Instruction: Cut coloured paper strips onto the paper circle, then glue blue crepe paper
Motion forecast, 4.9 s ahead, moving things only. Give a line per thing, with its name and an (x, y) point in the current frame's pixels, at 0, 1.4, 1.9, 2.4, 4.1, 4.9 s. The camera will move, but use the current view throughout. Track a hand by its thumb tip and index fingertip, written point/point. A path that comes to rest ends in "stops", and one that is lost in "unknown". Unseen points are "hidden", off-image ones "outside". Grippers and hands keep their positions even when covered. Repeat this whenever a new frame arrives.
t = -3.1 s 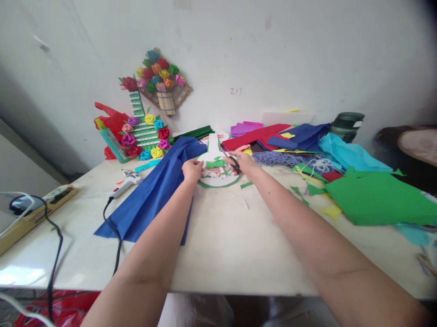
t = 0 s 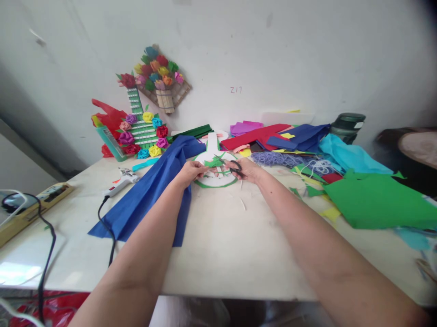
black-handled scissors: (235, 168) (233, 166) (243, 158) (242, 157) (274, 148) (269, 155)
left hand: (210, 168)/(203, 172) (206, 161)/(204, 166) (210, 161)/(209, 160) (196, 159)/(194, 166) (275, 178)/(267, 168) (255, 168)/(258, 166)
right hand: (225, 162)/(228, 170) (222, 163)/(226, 168) (233, 152)/(237, 157) (233, 155)/(235, 156) (266, 138)/(266, 146) (263, 154)/(263, 156)

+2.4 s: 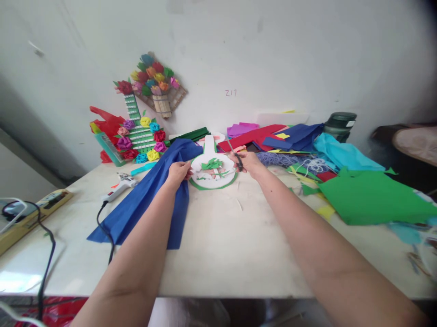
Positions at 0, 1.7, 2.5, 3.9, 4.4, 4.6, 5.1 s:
black-handled scissors: (238, 159) (268, 149) (265, 156) (258, 159) (263, 158) (263, 160) (263, 164)
left hand: (193, 162)/(191, 169) (271, 178)/(263, 169) (251, 169)/(254, 167) (248, 163)/(249, 156) (248, 166)/(249, 157) stops
right hand: (229, 156)/(231, 158) (260, 140)/(260, 147) (258, 155)/(259, 156) (254, 159)/(254, 159) (264, 159)/(265, 156) (264, 160)/(264, 155) (254, 165)/(252, 164)

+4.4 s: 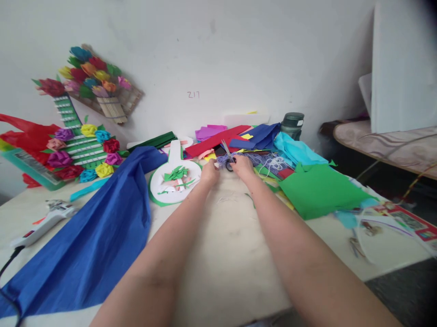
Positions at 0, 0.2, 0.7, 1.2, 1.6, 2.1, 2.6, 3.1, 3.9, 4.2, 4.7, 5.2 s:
black-handled scissors: (229, 162) (229, 164) (230, 168) (230, 173) (230, 173) (230, 173) (230, 173) (230, 173) (239, 158) (239, 159) (235, 164) (232, 171)
small pale paper strip: (216, 164) (215, 165) (217, 166) (218, 167) (223, 155) (215, 153) (182, 165) hidden hidden hidden hidden hidden
left hand: (216, 172)/(217, 162) (215, 172)/(215, 162) (216, 173)/(215, 163) (216, 172)/(215, 163) (218, 172)/(218, 166) (214, 153)/(215, 156) (185, 164)/(181, 169) (177, 166)/(175, 166) (238, 180)/(240, 175) (245, 182)/(249, 177) (241, 200)/(240, 179) (260, 212)/(252, 180)
right hand: (231, 163)/(232, 159) (231, 164)/(231, 159) (221, 171)/(220, 170) (229, 163)/(226, 165) (230, 154)/(228, 154) (217, 154)/(214, 153) (214, 160)/(212, 161) (232, 163)/(231, 164) (239, 161)/(238, 156) (240, 163)/(239, 157) (236, 169)/(234, 161) unknown

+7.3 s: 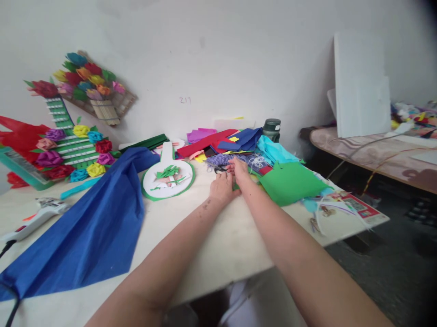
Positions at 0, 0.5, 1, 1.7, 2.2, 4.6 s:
green paper scraps: (235, 185) (216, 174) (198, 164) (172, 164) (168, 164) (170, 172)
left hand: (240, 190)/(232, 179) (228, 182)/(228, 177) (195, 167)/(194, 168) (167, 165)/(166, 165) (163, 165)/(164, 168) unknown
right hand: (235, 157)/(228, 161) (225, 162)/(222, 168) (223, 163)/(221, 169) (213, 171)/(213, 175) (213, 172)/(213, 176) (214, 175)/(213, 177)

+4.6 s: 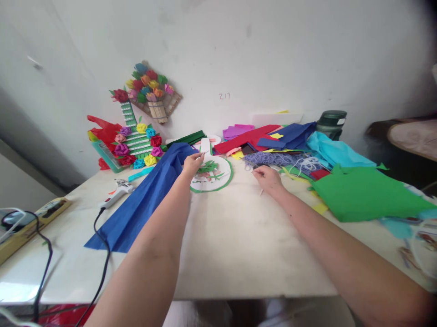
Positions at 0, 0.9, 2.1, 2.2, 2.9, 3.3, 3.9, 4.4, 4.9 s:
right hand: (255, 173)/(253, 175) (218, 159)/(211, 151) (211, 159)/(208, 158) (211, 159)/(208, 158) (204, 186)/(201, 187) (202, 181)/(201, 183) (202, 182)/(202, 184) (209, 166)/(207, 167) (212, 160)/(210, 159)

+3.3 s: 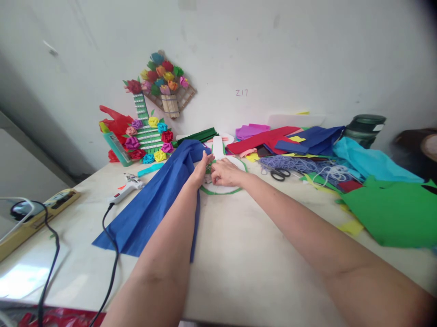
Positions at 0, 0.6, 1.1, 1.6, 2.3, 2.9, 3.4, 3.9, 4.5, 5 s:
left hand: (204, 152)/(215, 155) (204, 152)/(216, 155) (201, 150)/(215, 154) (224, 169)/(218, 155) (226, 188)/(222, 160) (225, 178)/(221, 160) (246, 171)/(244, 174) (283, 197)/(280, 198) (222, 163)/(220, 164) (287, 183)/(287, 180)
right hand: (216, 182)/(215, 185) (216, 184)/(215, 186) (223, 166)/(222, 167) (228, 161)/(225, 159) (242, 172)/(235, 165) (239, 167)/(233, 162) (260, 162)/(256, 162) (281, 174)/(280, 175) (271, 171)/(268, 172) (280, 163)/(282, 172)

